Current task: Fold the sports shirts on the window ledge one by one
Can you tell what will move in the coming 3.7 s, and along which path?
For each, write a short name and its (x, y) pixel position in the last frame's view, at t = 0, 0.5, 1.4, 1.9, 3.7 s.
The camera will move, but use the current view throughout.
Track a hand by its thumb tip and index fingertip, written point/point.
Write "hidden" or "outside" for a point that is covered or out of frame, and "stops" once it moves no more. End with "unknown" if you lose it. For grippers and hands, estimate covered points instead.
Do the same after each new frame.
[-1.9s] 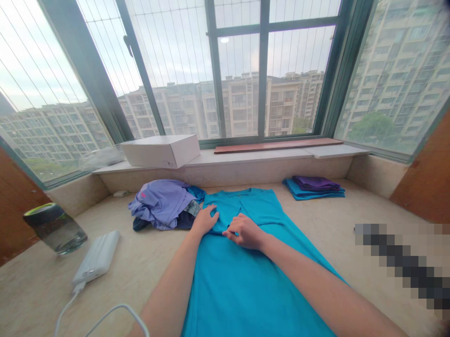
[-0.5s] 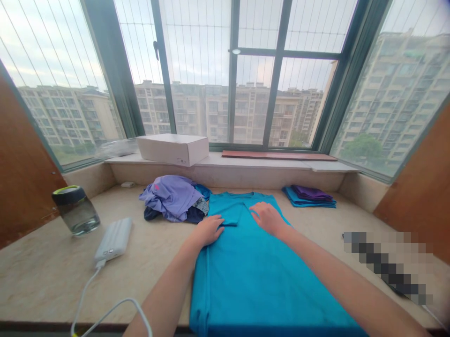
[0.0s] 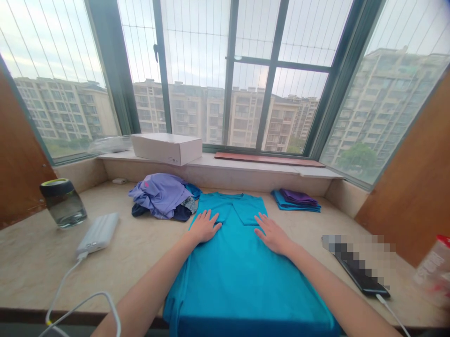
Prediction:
turquoise sports shirt with white print: (238, 257) (241, 259) (242, 251) (239, 255) (238, 226)
left hand: (222, 225)/(218, 214) (219, 219)/(221, 212) (166, 322)/(176, 326) unknown
right hand: (254, 232)/(254, 218) (261, 224)/(258, 214) (337, 332)/(316, 322) (334, 283)/(322, 282) (282, 245)/(274, 244)

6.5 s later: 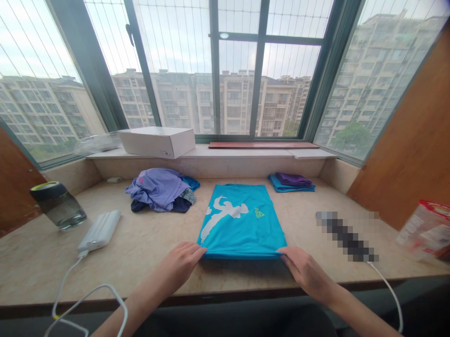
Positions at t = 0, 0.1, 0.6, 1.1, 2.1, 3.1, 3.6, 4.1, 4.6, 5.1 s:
turquoise sports shirt with white print: (241, 221) (243, 221) (244, 233) (237, 223) (240, 199) (246, 198) (236, 211) (236, 207) (234, 212) (231, 211)
left hand: (198, 256)/(208, 257) (196, 252)/(208, 250) (206, 201)/(209, 202) (219, 212)/(223, 208) (225, 220)/(225, 217) (219, 213)/(224, 210) (220, 231)/(223, 216) unknown
right hand: (283, 258)/(275, 255) (288, 257)/(280, 256) (273, 202)/(267, 203) (243, 226)/(242, 215) (250, 220)/(246, 210) (252, 218)/(248, 210) (259, 223)/(253, 215) (264, 212)/(262, 214) (261, 204)/(259, 207) (258, 215)/(258, 219)

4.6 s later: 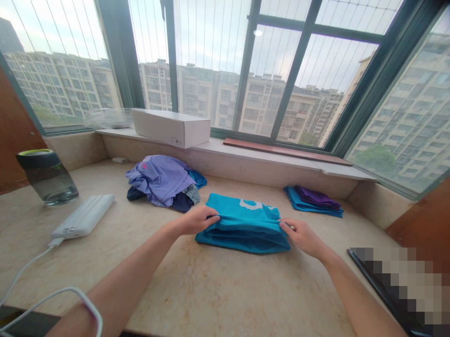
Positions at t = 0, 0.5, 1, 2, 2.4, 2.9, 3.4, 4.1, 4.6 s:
turquoise sports shirt with white print: (243, 225) (240, 223) (244, 238) (240, 236) (241, 235) (238, 234) (240, 231) (229, 233) (228, 234)
left hand: (221, 217)/(212, 225) (214, 222)/(214, 224) (213, 221)/(219, 215) (207, 207)/(206, 204) (209, 217)/(214, 205) (202, 210)/(202, 205) (209, 214)/(213, 207) (221, 218)/(217, 206) (224, 233)/(227, 220)
right hand: (279, 223)/(274, 225) (273, 236)/(272, 240) (281, 224)/(279, 229) (273, 240)/(264, 228) (271, 243)/(263, 229) (270, 244)/(263, 229) (269, 245)/(262, 232) (250, 257)/(243, 246) (250, 248)/(244, 235)

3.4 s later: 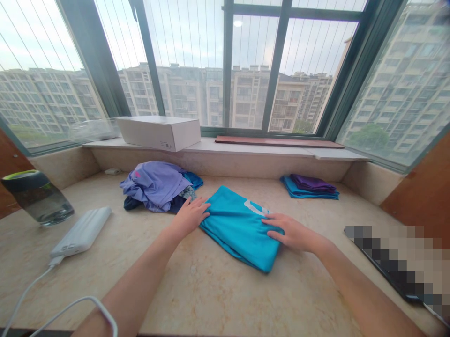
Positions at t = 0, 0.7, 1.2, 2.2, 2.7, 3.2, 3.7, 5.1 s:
turquoise sports shirt with white print: (239, 227) (228, 230) (227, 231) (238, 238) (251, 226) (248, 213) (248, 204) (246, 241)
left hand: (207, 214)/(211, 207) (220, 216)/(215, 205) (224, 230)/(225, 217) (234, 237)/(234, 226) (231, 259)/(241, 237) (221, 230)/(230, 222) (221, 223)/(228, 218) (230, 227)/(234, 215)
right hand: (268, 236)/(260, 224) (250, 250)/(243, 240) (250, 241)/(243, 230) (259, 210)/(259, 203) (264, 212)/(261, 203) (258, 258)/(246, 236) (260, 219)/(260, 224) (265, 228)/(262, 218)

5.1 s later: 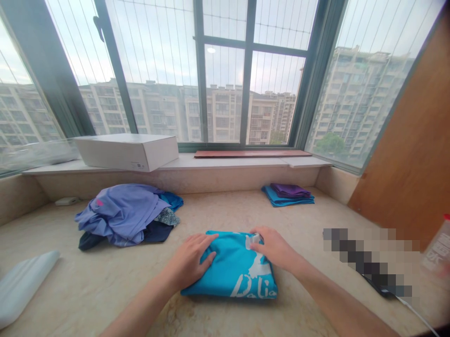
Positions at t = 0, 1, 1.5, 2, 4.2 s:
turquoise sports shirt with white print: (233, 265) (215, 289) (224, 292) (219, 256) (287, 189)
left hand: (215, 252)/(219, 237) (221, 256)/(221, 251) (225, 250)/(227, 262) (200, 225)/(213, 224) (207, 230)/(214, 243)
right hand: (252, 245)/(249, 235) (238, 250)/(235, 229) (238, 240)/(237, 251) (248, 225)/(228, 238) (290, 187)/(300, 184)

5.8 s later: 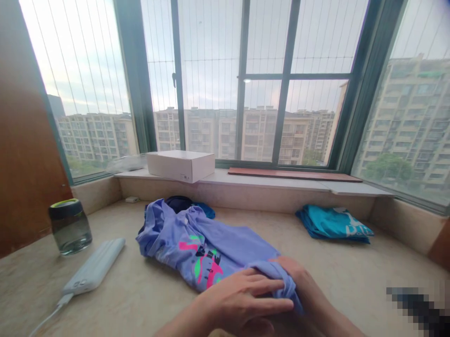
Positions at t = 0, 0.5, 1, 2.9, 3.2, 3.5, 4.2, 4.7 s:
lavender sports shirt with colorful print: (214, 255) (260, 255) (282, 292) (248, 303) (289, 306) (266, 295) (241, 281) (232, 277)
left hand: (274, 336)/(300, 311) (227, 266)/(231, 249) (228, 257)/(249, 236) unknown
right hand: (272, 280)/(265, 263) (323, 234)/(328, 225) (278, 266)/(270, 261) (266, 293)/(269, 299) (308, 248)/(306, 271) (300, 241)/(294, 221) (279, 270)/(275, 279) (277, 272)/(269, 267)

